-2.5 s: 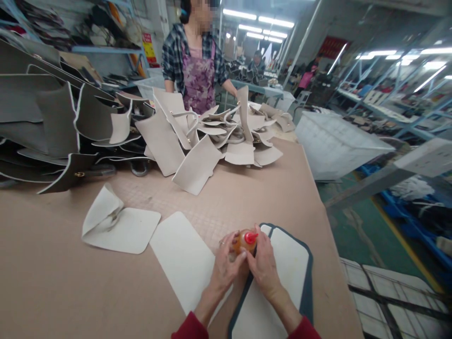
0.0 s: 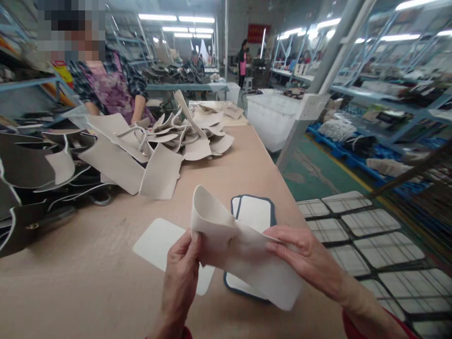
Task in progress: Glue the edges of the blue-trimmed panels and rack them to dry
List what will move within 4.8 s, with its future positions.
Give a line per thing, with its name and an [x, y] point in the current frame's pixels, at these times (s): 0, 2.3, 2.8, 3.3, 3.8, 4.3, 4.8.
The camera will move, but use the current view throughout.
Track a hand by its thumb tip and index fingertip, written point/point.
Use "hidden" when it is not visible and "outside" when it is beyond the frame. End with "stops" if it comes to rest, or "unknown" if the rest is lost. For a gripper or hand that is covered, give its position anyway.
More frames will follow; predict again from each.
crumpled glue-stained white fabric piece: [240, 250] [309, 215] [312, 216] [286, 255] [274, 251] [318, 268] [299, 219]
left hand: [197, 233]/[204, 229] [241, 206]/[228, 186] [235, 222]/[237, 210] [258, 219]/[250, 204] [255, 214]/[255, 223] [264, 226]/[276, 228] [211, 231]/[204, 221]
right hand: [266, 243]/[262, 251] [310, 207]/[313, 206] [327, 216]/[336, 212] [305, 236]/[300, 232] [276, 223]/[278, 233] [313, 230]/[310, 234] [295, 198]/[298, 195]

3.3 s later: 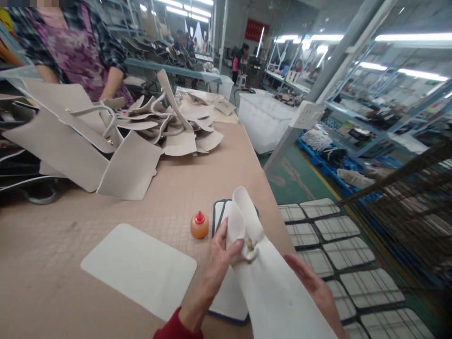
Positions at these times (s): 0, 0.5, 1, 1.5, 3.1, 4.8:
amber glue bottle with red nozzle: [199, 226] [199, 226] [199, 226] [199, 226] [202, 221] outside
crumpled glue-stained white fabric piece: [268, 273] [255, 267] [301, 285] [278, 230] [209, 227] outside
left hand: [243, 238]/[235, 216] [240, 230]/[239, 240] [248, 244]/[262, 247] [186, 247]/[180, 231] [199, 234]/[185, 216] outside/[279, 299]
right hand: [292, 261]/[285, 252] [263, 246]/[264, 254] [301, 253]/[296, 255] [284, 214]/[286, 208] [213, 207]/[209, 208] [357, 289]/[332, 293]

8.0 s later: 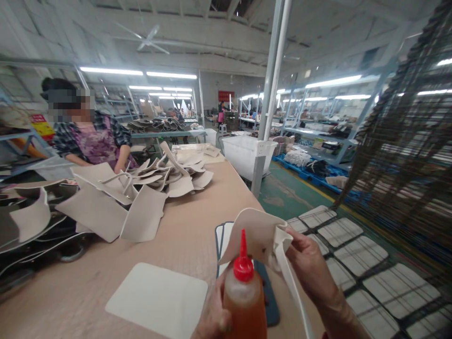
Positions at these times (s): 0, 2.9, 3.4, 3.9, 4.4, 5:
amber glue bottle with red nozzle: [244, 299] [249, 283] [236, 269] [234, 275] [231, 264] [234, 256]
crumpled glue-stained white fabric piece: [275, 250] [275, 234] [250, 245] [264, 231] [243, 236] [262, 229]
left hand: [228, 328]/[250, 272] [254, 303]/[249, 251] [252, 284]/[231, 244] [235, 286]/[234, 244] [246, 278]/[233, 242] [245, 265]/[226, 234]
right hand: [272, 243]/[267, 238] [275, 219]/[270, 219] [248, 235]/[241, 236] [254, 219]/[250, 220] [243, 220]/[242, 228] [260, 222]/[257, 215]

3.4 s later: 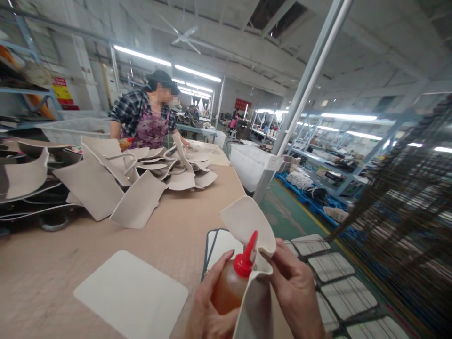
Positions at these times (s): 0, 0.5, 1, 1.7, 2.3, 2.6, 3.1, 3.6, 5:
amber glue bottle with red nozzle: [231, 285] [229, 291] [223, 276] [229, 268] [230, 284] [228, 296] [218, 302] [206, 308] outside
crumpled glue-stained white fabric piece: [257, 264] [272, 250] [246, 250] [266, 247] [260, 240] [253, 240] [242, 269] [271, 248] hidden
left hand: [247, 307]/[229, 254] [231, 306]/[231, 255] [238, 297]/[228, 252] [241, 283]/[223, 241] [226, 287]/[233, 250] [224, 296]/[235, 259] unknown
right hand: [257, 252]/[248, 250] [264, 235]/[257, 234] [250, 232]/[246, 241] [265, 238]/[262, 231] [258, 242]/[255, 229] [250, 239]/[245, 236] [255, 237]/[251, 247] [266, 238]/[265, 232] unknown

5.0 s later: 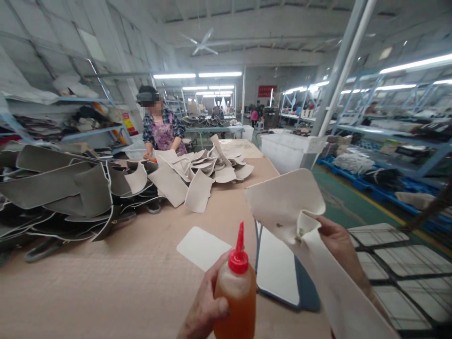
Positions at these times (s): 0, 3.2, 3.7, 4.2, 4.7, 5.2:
amber glue bottle with red nozzle: [235, 297] hidden hidden hidden [209, 241] [207, 237]
crumpled glue-stained white fabric piece: hidden hidden [231, 211] [222, 221] [223, 230] [225, 235]

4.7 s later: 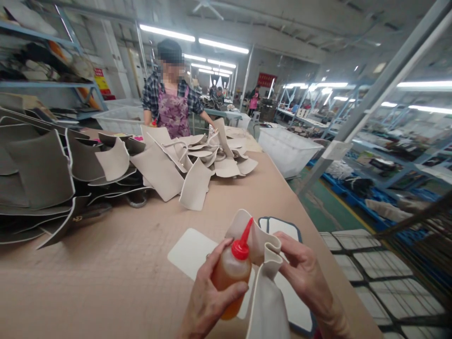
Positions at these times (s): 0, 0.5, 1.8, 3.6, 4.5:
amber glue bottle with red nozzle: [232, 277] [228, 271] hidden [219, 270] [234, 269]
crumpled glue-stained white fabric piece: [266, 273] [268, 281] [266, 287] [260, 275] [259, 292]
right hand: [265, 252]/[260, 257] [275, 249]/[267, 246] [286, 248]/[281, 249] [264, 255]/[260, 253] [264, 262]/[256, 263]

